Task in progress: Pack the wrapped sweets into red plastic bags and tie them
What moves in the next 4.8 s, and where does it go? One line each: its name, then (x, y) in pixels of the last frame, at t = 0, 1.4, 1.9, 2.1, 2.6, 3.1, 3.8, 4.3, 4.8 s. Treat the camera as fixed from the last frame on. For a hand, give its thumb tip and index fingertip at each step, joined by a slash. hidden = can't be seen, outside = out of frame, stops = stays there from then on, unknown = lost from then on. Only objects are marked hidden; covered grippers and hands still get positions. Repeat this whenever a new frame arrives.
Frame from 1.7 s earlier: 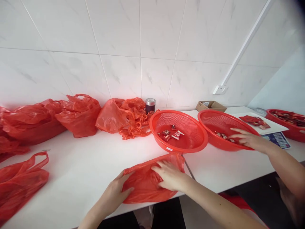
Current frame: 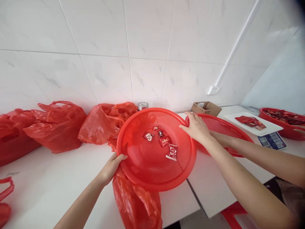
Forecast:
red plastic bag: (137, 205) (110, 194) (109, 195) (110, 197) (105, 207) outside (127, 199) (114, 203) (114, 210)
red plastic colander: (156, 149) hidden hidden hidden (255, 195) stops
handful of red wrapped sweets: (161, 140) (126, 171) (126, 171) (126, 171) (126, 171) (122, 168) (112, 194) (106, 201) (106, 201)
red wrapped sweet: hidden (138, 201) (138, 201) (138, 201) (138, 201) (138, 201) (138, 201) (148, 172) hidden
left hand: (128, 153)/(131, 153) (90, 199)/(89, 182) (85, 206)/(87, 184) (84, 214)/(90, 185) (74, 228)/(87, 194) outside/(88, 205) (101, 214)/(101, 182) (78, 224)/(78, 200) outside/(76, 228)

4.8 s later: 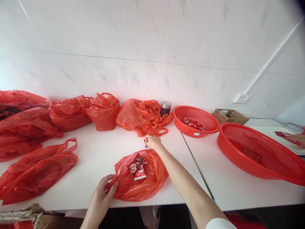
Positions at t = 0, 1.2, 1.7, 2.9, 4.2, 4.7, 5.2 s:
red plastic bag: (140, 176) (157, 143) (158, 156) (148, 160) (133, 171) (135, 171) (132, 172)
handful of red wrapped sweets: (137, 168) (152, 144) hidden hidden hidden hidden hidden
left hand: (118, 179)/(117, 177) (130, 126)/(133, 118) (132, 129)/(131, 120) (156, 126)/(151, 138) (117, 153)/(121, 152) (130, 146)/(127, 155) (126, 152)/(125, 154)
right hand: (144, 141)/(146, 139) (182, 135)/(173, 136) (194, 120)/(184, 115) (163, 132)/(161, 131) (158, 172)/(154, 171) (153, 170)/(148, 160) (148, 171)/(146, 173)

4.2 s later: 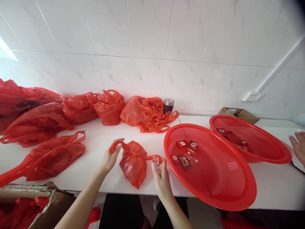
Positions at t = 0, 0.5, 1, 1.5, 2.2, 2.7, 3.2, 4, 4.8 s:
red plastic bag: (134, 163) (136, 163) (133, 164) (122, 164) (84, 153) stops
red plastic bag: (153, 127) (153, 127) (153, 127) (153, 127) (153, 127) (146, 136) (128, 163) (119, 172) (120, 176)
left hand: (119, 145)/(123, 145) (132, 140)/(129, 148) (128, 146)/(127, 148) (121, 146)/(124, 136) (105, 140)/(106, 133) (140, 143)/(141, 141) (128, 158)/(129, 162) (109, 153)/(110, 159) unknown
right hand: (156, 164)/(153, 164) (152, 163)/(149, 154) (148, 164)/(146, 166) (148, 163)/(147, 171) (168, 187)/(167, 188) (177, 186)/(174, 183) (135, 170)/(128, 169) (135, 171)/(130, 168) (129, 177)/(123, 170)

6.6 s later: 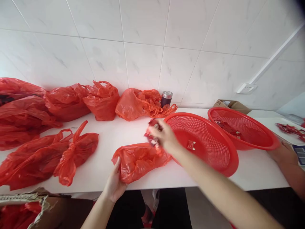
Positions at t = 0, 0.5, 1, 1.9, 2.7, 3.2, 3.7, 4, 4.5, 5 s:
red plastic bag: (139, 160) (132, 164) (130, 154) (123, 153) (133, 166) (121, 166) (125, 166) (117, 164) (132, 169) (127, 169)
handful of red wrapped sweets: (154, 133) (131, 155) (133, 150) (132, 147) hidden hidden hidden hidden hidden hidden
left hand: (123, 159)/(130, 155) (110, 161)/(109, 151) (109, 161)/(106, 150) (75, 144)/(76, 143) unknown
right hand: (151, 128)/(152, 128) (129, 153)/(129, 149) (180, 139)/(176, 135) (162, 135)/(157, 130) (174, 117)/(169, 109) (127, 111)/(123, 104) (133, 123)/(134, 118) (127, 145)/(124, 146) (130, 131)/(122, 131) (163, 144)/(169, 155)

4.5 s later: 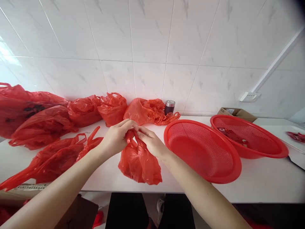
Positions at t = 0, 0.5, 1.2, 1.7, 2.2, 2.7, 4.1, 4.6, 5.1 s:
red plastic bag: (139, 162) (134, 164) (133, 184) (130, 163) (129, 165) (129, 166) (77, 159) stops
red plastic colander: (249, 136) (249, 136) (249, 136) (249, 136) (249, 136) (249, 136) (273, 124) (216, 132) (204, 136)
red plastic colander: (203, 151) (203, 151) (203, 151) (203, 151) (203, 151) (203, 151) (208, 146) (231, 143) (258, 140)
pair of red wrapped sweets: hidden hidden hidden hidden hidden hidden (233, 118) (184, 120) (185, 130)
handful of red wrapped sweets: hidden hidden hidden hidden hidden hidden (252, 125) (203, 129) (202, 139)
left hand: (127, 134)/(136, 132) (103, 154)/(107, 161) (127, 166)/(135, 160) (124, 151)/(129, 146) unknown
right hand: (137, 132)/(131, 132) (164, 144)/(170, 154) (139, 153)/(141, 160) (136, 144)/(138, 146) (138, 148)/(140, 151) (144, 138)/(144, 143) (259, 144)/(272, 145) (248, 163)/(250, 154) unknown

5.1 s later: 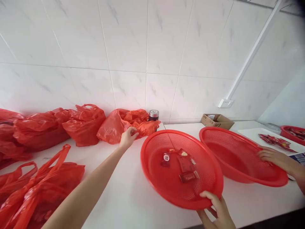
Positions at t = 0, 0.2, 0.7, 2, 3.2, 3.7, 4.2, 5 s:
red plastic bag: (144, 128) (132, 127) (128, 187) (147, 207) (129, 227) (133, 211) (139, 220) (140, 203)
pair of red wrapped sweets: (169, 146) (170, 150) (168, 155) (168, 155) (168, 155) (168, 155) (170, 149) (137, 195)
handful of red wrapped sweets: (187, 157) (187, 161) (186, 164) stops
left hand: (138, 131)/(136, 129) (119, 140)/(121, 138) (105, 190)/(104, 189) (112, 199)/(113, 197) (96, 217)/(99, 210) (99, 215)/(109, 186) (106, 203)/(116, 183) (111, 197)/(112, 174)

